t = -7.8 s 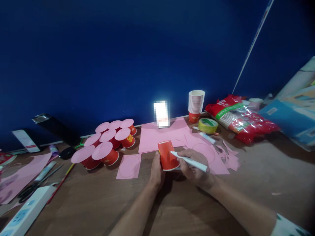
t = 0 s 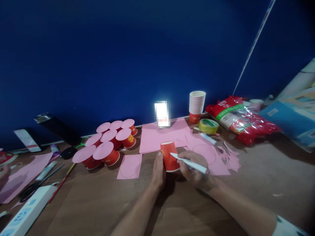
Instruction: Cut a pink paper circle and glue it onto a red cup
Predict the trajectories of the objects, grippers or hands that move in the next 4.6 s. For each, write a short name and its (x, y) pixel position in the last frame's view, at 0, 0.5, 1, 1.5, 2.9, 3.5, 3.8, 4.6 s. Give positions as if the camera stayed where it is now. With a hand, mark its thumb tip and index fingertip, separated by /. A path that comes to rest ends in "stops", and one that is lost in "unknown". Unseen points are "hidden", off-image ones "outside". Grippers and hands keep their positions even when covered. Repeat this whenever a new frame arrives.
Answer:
white marker pen: (190, 163) (191, 161) (192, 159) (192, 159) (193, 161) (192, 160) (192, 160) (193, 157)
right hand: (182, 159)/(180, 159) (183, 157)/(181, 157) (184, 156)/(182, 155) (184, 155)/(182, 153) (185, 157)/(182, 156) (184, 157)/(181, 156) (183, 156)/(181, 156) (184, 155)/(182, 153)

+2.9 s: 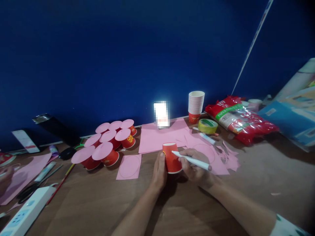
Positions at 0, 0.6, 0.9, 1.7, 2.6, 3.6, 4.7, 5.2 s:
red paper cup: (172, 158) (173, 158) (173, 158) (170, 157) (170, 157) (170, 157) (168, 156) (167, 155)
right hand: (184, 157)/(182, 156) (183, 157)/(181, 155) (182, 156)/(180, 156) (183, 155)/(181, 153) (182, 155)/(180, 153) (181, 158)/(178, 158) (183, 155)/(182, 152) (179, 163)/(178, 160)

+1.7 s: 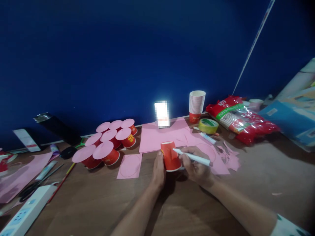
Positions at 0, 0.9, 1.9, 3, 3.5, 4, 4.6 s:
red paper cup: (170, 157) (171, 157) (171, 157) (169, 156) (167, 154) (167, 154) (164, 148)
white marker pen: (193, 157) (192, 157) (190, 161) (192, 157) (189, 164) (190, 151) (183, 150)
left hand: (161, 151)/(171, 154) (161, 151)/(171, 154) (162, 151)/(171, 154) (160, 150)/(171, 153) (163, 149)/(171, 153) (157, 149)/(167, 148) (152, 149)/(161, 140)
right hand: (184, 154)/(182, 152) (183, 155)/(180, 152) (181, 158)/(179, 157) (184, 155)/(182, 152) (180, 162)/(178, 159) (184, 149)/(181, 142) (175, 154)/(176, 144)

